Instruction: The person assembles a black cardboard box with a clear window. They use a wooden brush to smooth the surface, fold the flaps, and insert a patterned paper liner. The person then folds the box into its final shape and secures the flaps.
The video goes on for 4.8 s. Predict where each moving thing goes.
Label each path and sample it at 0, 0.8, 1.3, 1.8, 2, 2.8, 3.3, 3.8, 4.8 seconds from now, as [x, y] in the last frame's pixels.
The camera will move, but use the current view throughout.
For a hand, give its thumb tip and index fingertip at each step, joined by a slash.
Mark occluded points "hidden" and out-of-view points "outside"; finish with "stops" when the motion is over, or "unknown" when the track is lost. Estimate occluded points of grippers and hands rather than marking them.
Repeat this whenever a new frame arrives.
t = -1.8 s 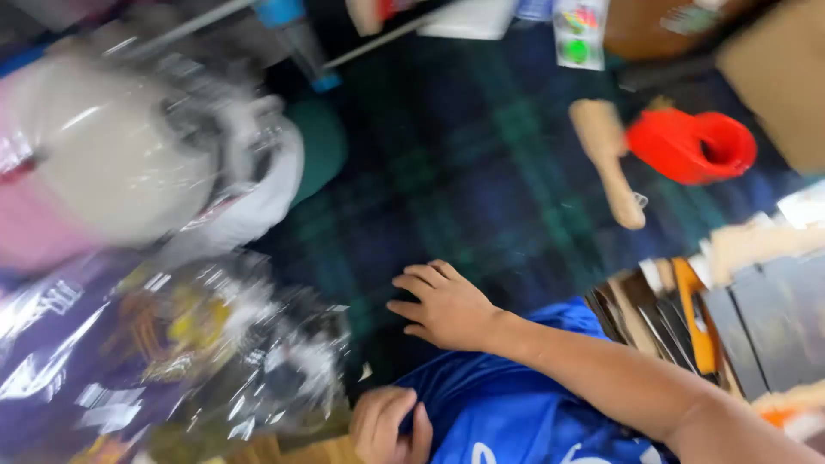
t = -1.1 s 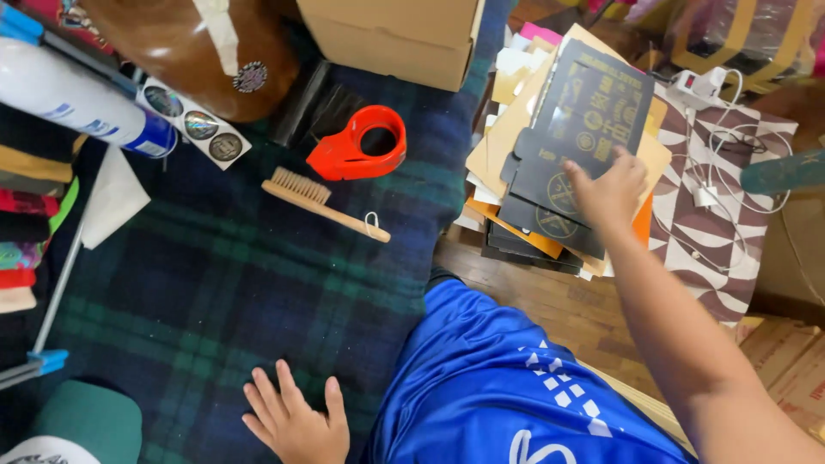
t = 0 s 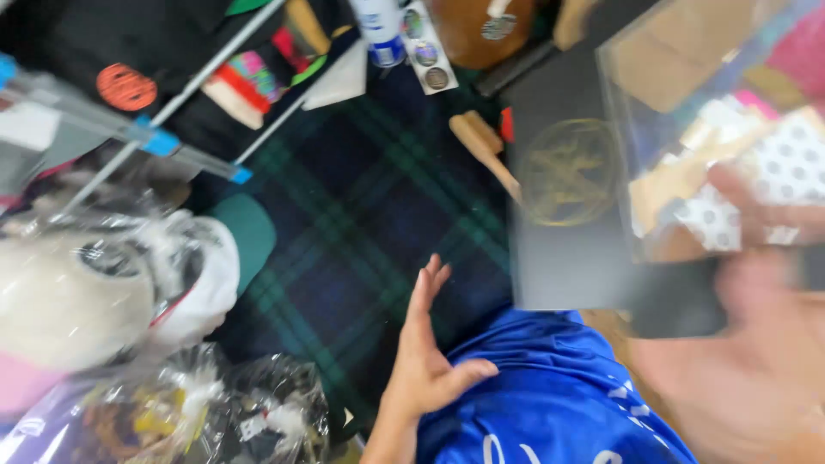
black cardboard box with clear window: [670, 180] [349, 260] [304, 244] [314, 216] [326, 218] [290, 231] [270, 208] [284, 207] [344, 204]
wooden brush: [487, 148] [497, 151] [421, 234] [366, 236] [512, 215] [348, 226] [351, 166] [434, 213] [333, 196]
left hand: [485, 364]/[415, 274] [270, 285]/[270, 275] [266, 262]/[264, 257] [283, 257]/[283, 266] [280, 257]/[280, 267] [277, 257]/[287, 266] [276, 257]/[296, 276] [292, 256]/[281, 239] [346, 260]/[264, 272]
right hand: [548, 276]/[580, 254] [497, 215]/[494, 202] [444, 249]/[445, 244] [373, 240]/[373, 233] [524, 235]/[528, 222] [351, 226]/[361, 225] [343, 192]/[361, 186] [440, 238]/[436, 221] [332, 201]/[337, 204]

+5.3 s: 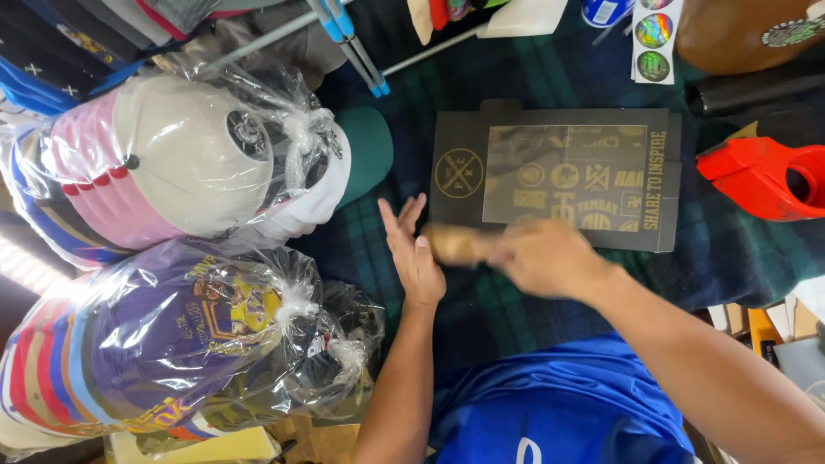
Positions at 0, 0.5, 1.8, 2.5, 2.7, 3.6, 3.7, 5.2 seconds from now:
black cardboard box with clear window: [557, 178] [557, 178] [557, 178] [557, 178] [557, 178] [557, 178] [557, 178] [579, 194]
wooden brush: [474, 247] [625, 121] [482, 169] [618, 309] [632, 247] [726, 241] [793, 246] [672, 256]
left hand: [421, 234]/[381, 199] [477, 222]/[454, 194] [469, 255]/[403, 213] [469, 250]/[407, 213] [447, 251]/[404, 219] [492, 284]/[446, 230] [517, 295]/[478, 239] [488, 246]/[486, 240]
right hand: [502, 239]/[488, 233] [614, 156]/[622, 170] [489, 202]/[492, 177] [651, 331]/[641, 303] [635, 288]/[638, 278] [713, 270]/[723, 254] [773, 281]/[785, 255] [667, 275]/[672, 281]

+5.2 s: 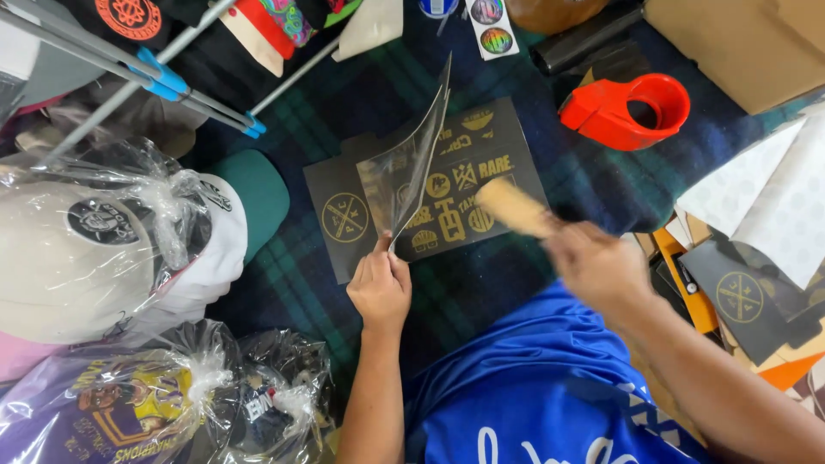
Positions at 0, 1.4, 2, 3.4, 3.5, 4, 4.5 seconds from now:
black cardboard box with clear window: [423, 187] [426, 233] [418, 209] [390, 237] [392, 234] [422, 227] [423, 224]
wooden brush: [528, 217] [686, 121] stops
left hand: [389, 253]/[389, 247] [349, 277]/[340, 247] [259, 155]/[268, 165] [291, 300]/[296, 253] [309, 300]/[313, 269] [430, 331]/[389, 281] [376, 269]/[336, 244]
right hand: [554, 228]/[560, 233] [499, 283]/[495, 250] [439, 201]/[431, 154] [395, 291]/[396, 191] [396, 288]/[399, 188] [562, 174]/[555, 142] [487, 169]/[518, 109]

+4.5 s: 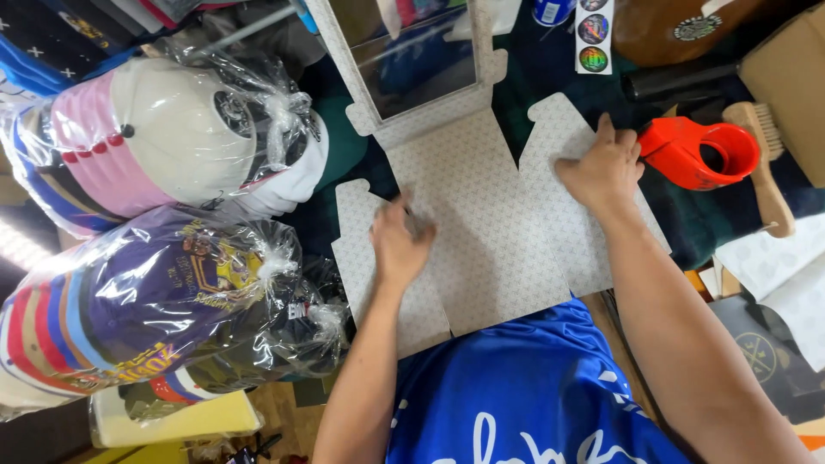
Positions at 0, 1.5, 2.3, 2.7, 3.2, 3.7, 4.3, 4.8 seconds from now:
black cardboard box with clear window: [477, 206] [474, 224] [486, 221] [519, 201] [498, 210] [510, 198] [514, 189] [530, 203]
left hand: [434, 225]/[404, 195] [376, 168]/[410, 169] [404, 177]/[421, 174] [472, 155]/[471, 123] [440, 184]/[446, 166] [417, 140]/[413, 115] [453, 230]/[463, 168] [482, 261]/[491, 188]
right hand: [560, 166]/[605, 120] [498, 146]/[513, 142] [511, 134]/[518, 145] [554, 105]/[551, 106] [554, 131]/[545, 136] [498, 185]/[516, 139] [477, 214]/[456, 176] [504, 237]/[494, 203]

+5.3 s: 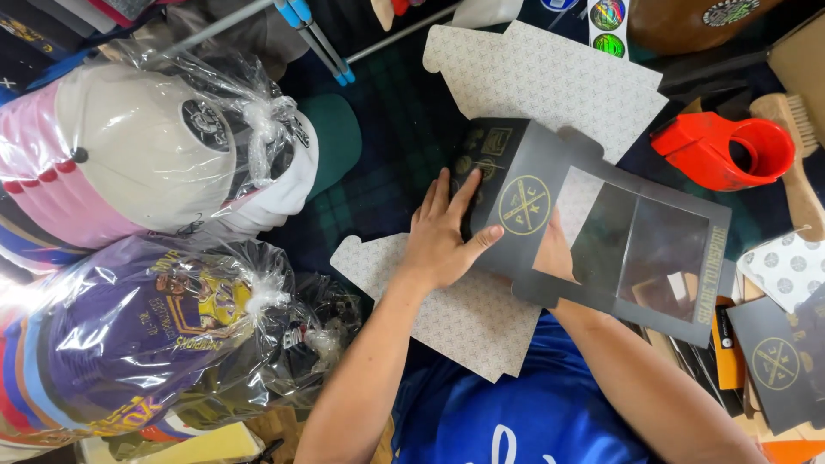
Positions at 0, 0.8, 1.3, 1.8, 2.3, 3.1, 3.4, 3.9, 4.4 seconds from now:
black cardboard box with clear window: [535, 213] [557, 236] [523, 231] [475, 208] [488, 204] [468, 248] [457, 222] [440, 217] [452, 218]
red tape dispenser: [723, 151] [723, 151] [723, 151] [723, 151] [723, 151] [723, 151] [723, 151] [709, 158] [777, 200]
left hand: [507, 232]/[475, 173] [503, 193]/[493, 148] [421, 278]/[404, 160] [345, 203]/[377, 161] [359, 195]/[358, 175] [345, 260]/[382, 203] [298, 238]/[324, 212] [287, 234]/[317, 230] [331, 240]/[346, 192]
right hand: [516, 265]/[511, 227] [565, 271]/[570, 233] [450, 212]/[475, 188] [489, 94]/[468, 75] [471, 76]/[471, 56] [412, 166]/[428, 165] [419, 158]/[417, 137] [677, 182]/[738, 122] [490, 115]/[493, 60]

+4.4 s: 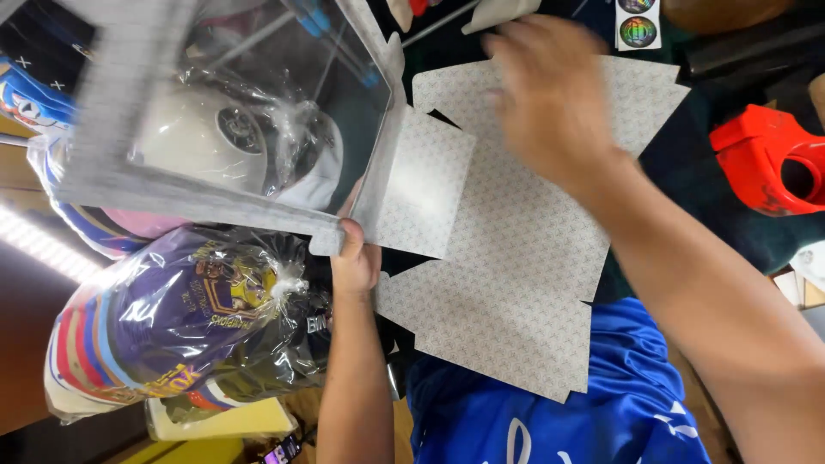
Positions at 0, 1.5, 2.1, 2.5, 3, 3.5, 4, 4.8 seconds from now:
black cardboard box with clear window: [464, 200] [519, 206] [513, 203] [528, 216] [548, 223] [543, 205] [523, 212] [512, 217]
left hand: [345, 219]/[364, 176] [371, 211]/[430, 158] [401, 153]/[445, 112] [459, 170]/[458, 126] [432, 169]/[448, 178] [434, 191]/[422, 167] [462, 162]/[486, 95] [467, 189]/[473, 179]
right hand: [499, 94]/[499, 38] [472, 134]/[490, 130] [487, 106]/[511, 112] [509, 98]/[506, 115] [528, 130]/[531, 150] [525, 108]/[521, 121] [565, 71]/[556, 87] [549, 134]/[548, 142]

